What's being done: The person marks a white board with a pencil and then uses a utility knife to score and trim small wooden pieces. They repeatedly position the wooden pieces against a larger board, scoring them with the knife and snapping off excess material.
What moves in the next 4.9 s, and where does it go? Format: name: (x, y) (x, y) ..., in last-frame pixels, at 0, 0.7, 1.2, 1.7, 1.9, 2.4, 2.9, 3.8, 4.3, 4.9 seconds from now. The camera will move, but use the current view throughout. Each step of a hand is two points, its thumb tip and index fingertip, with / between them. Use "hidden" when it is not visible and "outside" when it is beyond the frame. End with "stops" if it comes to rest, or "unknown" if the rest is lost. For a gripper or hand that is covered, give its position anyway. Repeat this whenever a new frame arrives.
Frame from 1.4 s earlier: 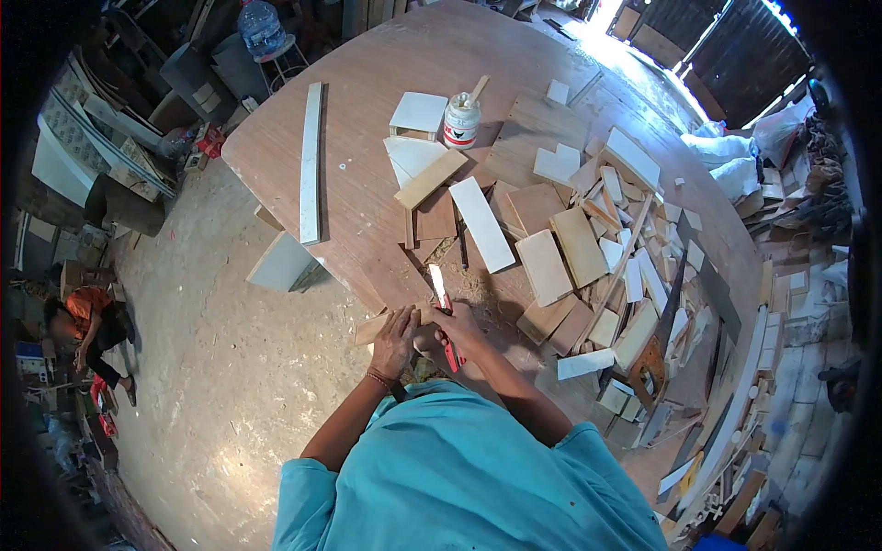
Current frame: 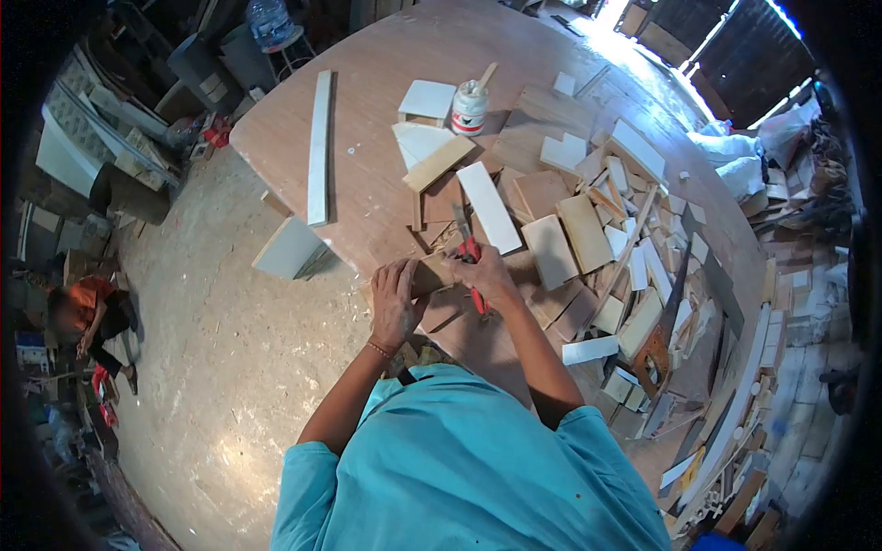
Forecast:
red utility knife: (471, 262) (465, 259) (470, 262) (455, 307) (459, 308) (454, 306) (447, 300) (449, 304) (449, 302) (455, 313)
small thin brown wooden piece: (413, 278) (411, 292) (411, 298) (399, 298) (396, 294) (398, 294) (399, 296) (398, 295) (398, 294) (402, 282)
left hand: (424, 296)/(415, 258) (430, 305)/(414, 266) (426, 314)/(414, 274) (411, 304)/(402, 269) (402, 301)/(406, 278) (408, 292)/(406, 286) (408, 293)/(408, 286) (409, 294)/(409, 286) (409, 290)/(409, 284) (402, 285)/(402, 273)
right hand: (446, 261)/(452, 260) (434, 264)/(442, 255) (443, 255)/(456, 261) (444, 293)/(450, 306) (445, 298)/(455, 304) (445, 300)/(455, 306) (441, 303)/(451, 305) (443, 304)/(452, 309) (442, 303)/(451, 306) (449, 312)/(457, 316)

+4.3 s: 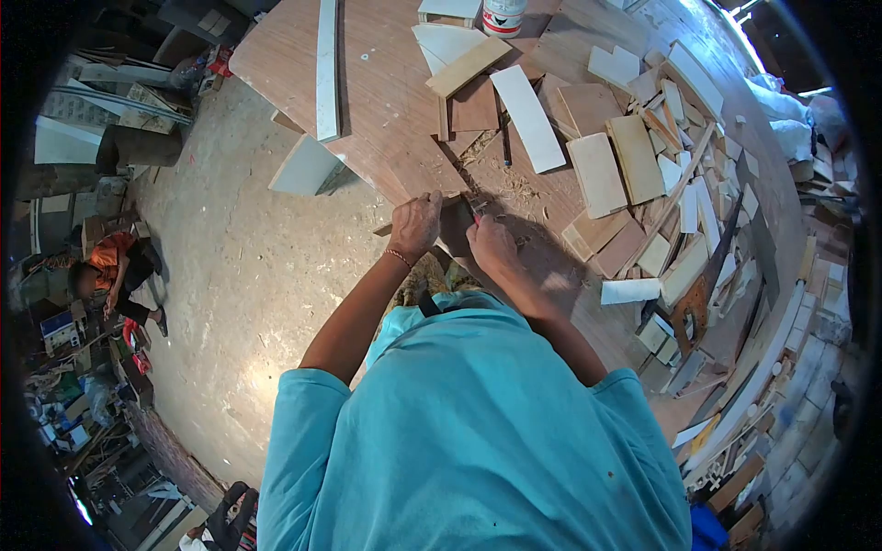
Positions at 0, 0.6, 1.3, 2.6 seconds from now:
red utility knife: (480, 223) (486, 236) (490, 229) (481, 244)
small thin brown wooden piece: (420, 215) (426, 199) (438, 228) (412, 237)
left hand: (433, 210)/(434, 203) (426, 204)/(426, 190) (444, 245)/(436, 204) (432, 243)/(432, 220)
right hand: (472, 225)/(483, 228) (480, 235)/(489, 239) (471, 219)/(474, 224) (471, 243)/(484, 246)

